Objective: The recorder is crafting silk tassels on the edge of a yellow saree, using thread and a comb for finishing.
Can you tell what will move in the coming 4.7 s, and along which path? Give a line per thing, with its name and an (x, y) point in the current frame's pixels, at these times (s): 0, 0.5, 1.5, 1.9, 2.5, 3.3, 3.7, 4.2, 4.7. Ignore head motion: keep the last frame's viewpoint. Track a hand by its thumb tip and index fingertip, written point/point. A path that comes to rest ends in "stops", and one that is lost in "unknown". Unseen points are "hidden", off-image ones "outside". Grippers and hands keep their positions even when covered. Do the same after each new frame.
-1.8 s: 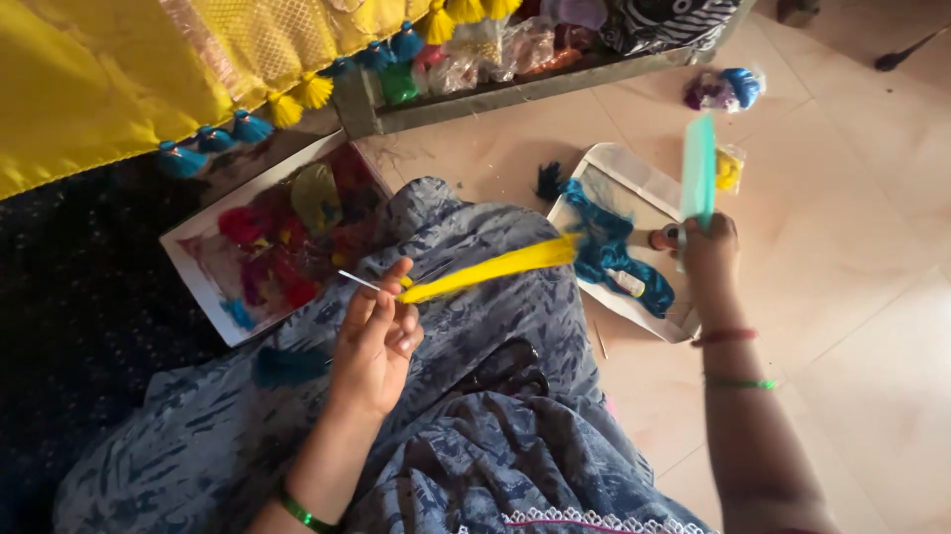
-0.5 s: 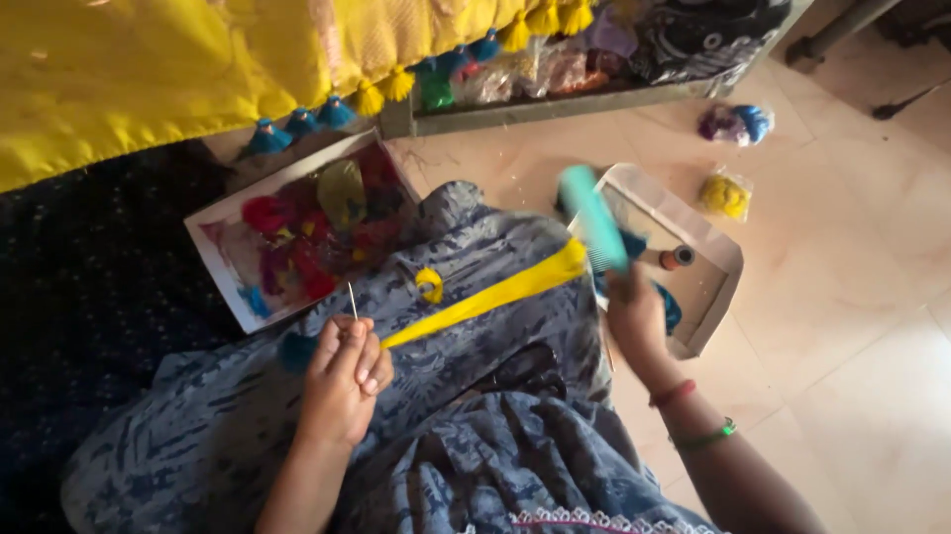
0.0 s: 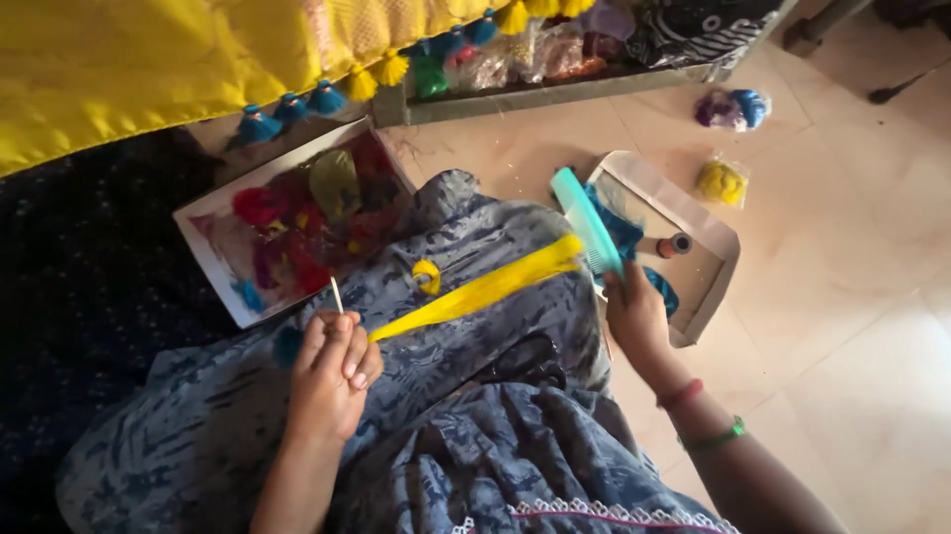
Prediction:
teal plastic comb: (590, 227) (585, 241) (428, 387) stops
yellow silk thread bundle with needle: (478, 292) (469, 294) (256, 378) (466, 149) (557, 167) hidden hidden hidden hidden
left hand: (343, 319)/(351, 324) (329, 323)/(334, 328) (310, 355)/(289, 344) (340, 265)/(343, 271) (189, 168)/(192, 129) (256, 212)/(269, 202) (247, 213)/(256, 198) (244, 214)/(255, 190) (252, 187)/(306, 205)
right hand: (611, 275)/(618, 271) (606, 285)/(616, 288) (380, 336)/(317, 338) outside (409, 182)/(381, 168) (358, 212)/(337, 212) (327, 213)/(324, 216) (333, 207)/(323, 210) (303, 232)/(304, 213)

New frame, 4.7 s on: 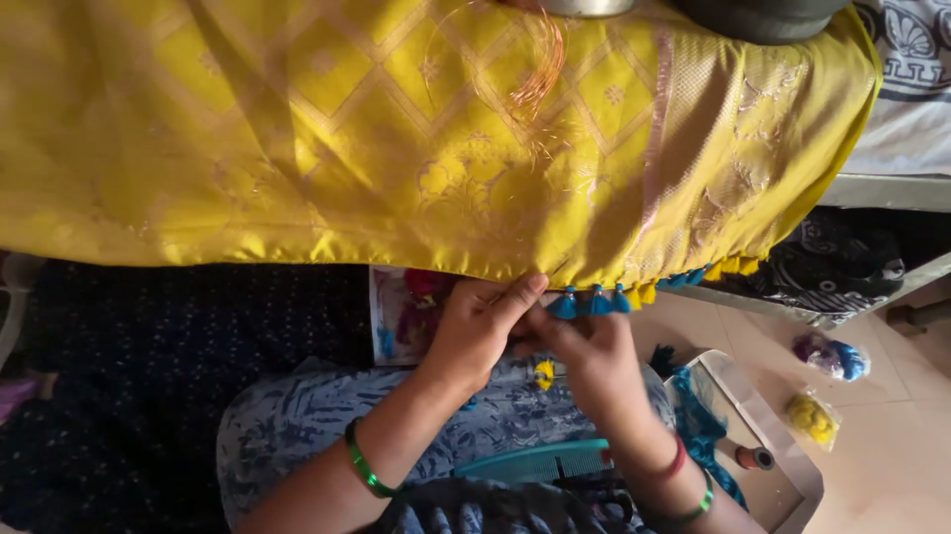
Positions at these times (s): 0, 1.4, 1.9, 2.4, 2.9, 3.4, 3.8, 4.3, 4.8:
teal plastic comb: (532, 463) (532, 463) (532, 463) (532, 463) (532, 463) (532, 463) (522, 468) (576, 389) (615, 322)
yellow silk thread bundle with needle: hidden (583, 291) (581, 243) (632, 364) (513, 330) (515, 319) (518, 306) (515, 304) (511, 317)
left hand: (532, 281)/(550, 301) (530, 265)/(551, 265) (528, 259)/(546, 258) (533, 292)/(550, 267) (518, 297)/(533, 304) (527, 274)/(527, 270) (534, 268)/(538, 252) (537, 261)/(539, 256) (531, 258)/(541, 255)

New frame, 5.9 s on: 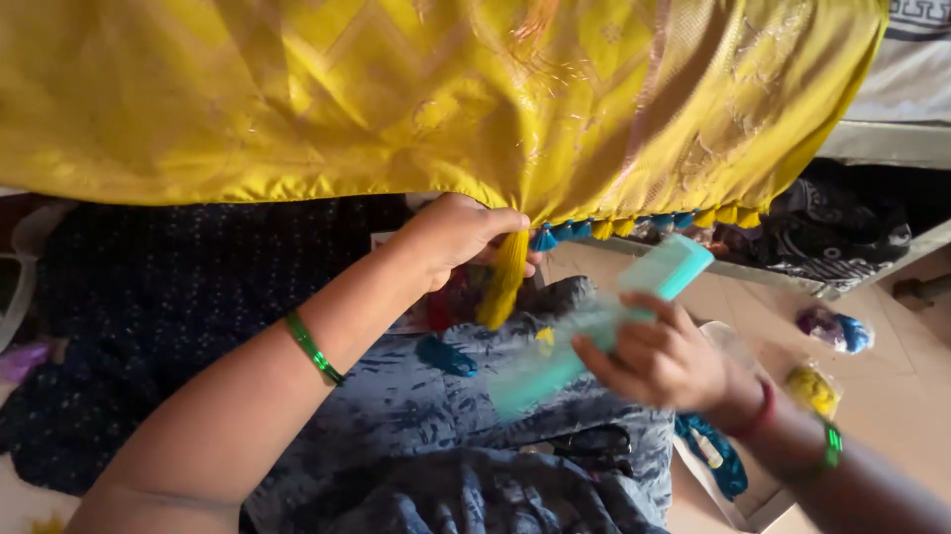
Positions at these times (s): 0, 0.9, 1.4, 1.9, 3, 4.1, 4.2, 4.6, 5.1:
teal plastic comb: (602, 326) (689, 297) (652, 317) (476, 436) stops
yellow silk thread bundle with needle: (505, 276) (512, 270) (504, 287) (518, 268) (508, 285) (517, 313) (520, 314) (506, 293) (527, 298)
left hand: (522, 221)/(530, 226) (535, 233)/(542, 210) (528, 241)/(530, 215) (521, 264)/(530, 276) (496, 232)/(507, 243) (531, 253)/(547, 258) (526, 253)/(541, 265) (500, 262)/(515, 260) (532, 244)/(524, 207)
right hand: (600, 343)/(572, 342) (628, 278)/(657, 278) (618, 309)/(631, 311) (560, 261)/(544, 259) (529, 256)/(512, 264) (511, 344)/(498, 368) (530, 314)/(507, 324) (543, 238)/(526, 252) (529, 316)/(544, 299)

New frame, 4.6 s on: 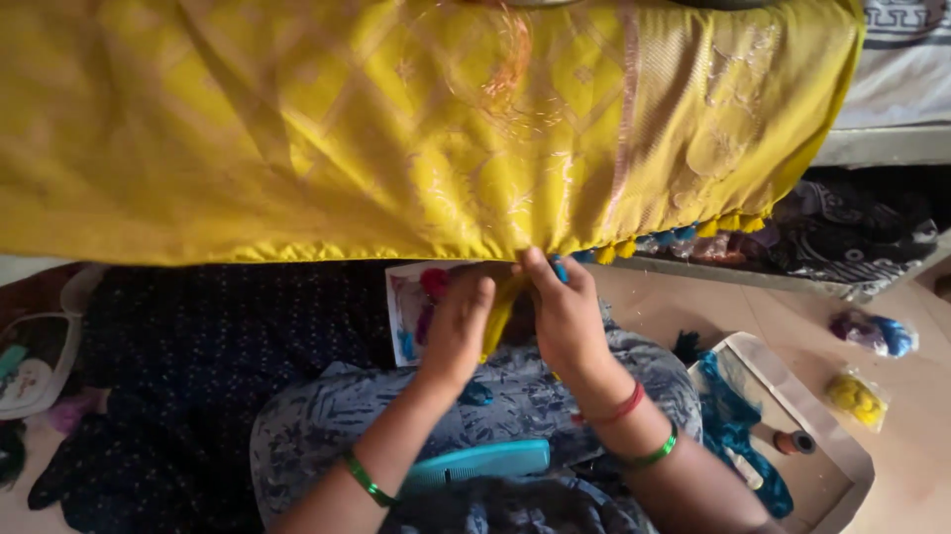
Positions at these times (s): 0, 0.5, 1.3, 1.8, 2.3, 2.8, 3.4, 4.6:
teal plastic comb: (473, 466) (473, 466) (600, 262) (588, 286) (672, 335) (660, 315) (667, 313) (607, 290)
yellow silk thread bundle with needle: (501, 309) (522, 311) (492, 304) (507, 283) (497, 290) (507, 300) (493, 282) (494, 291)
left hand: (490, 279)/(506, 276) (521, 259)/(511, 224) (519, 240)/(534, 250) (517, 241)/(528, 239) (519, 243)/(524, 221) (514, 249)/(519, 225) (507, 243)/(511, 228) (509, 243)/(518, 235)
right hand: (531, 252)/(517, 267) (525, 329)/(538, 311) (601, 275)/(561, 255) (580, 284)/(555, 275) (648, 327)/(668, 314) (636, 298)/(659, 296) (631, 304)/(652, 298) (581, 306)/(546, 284)

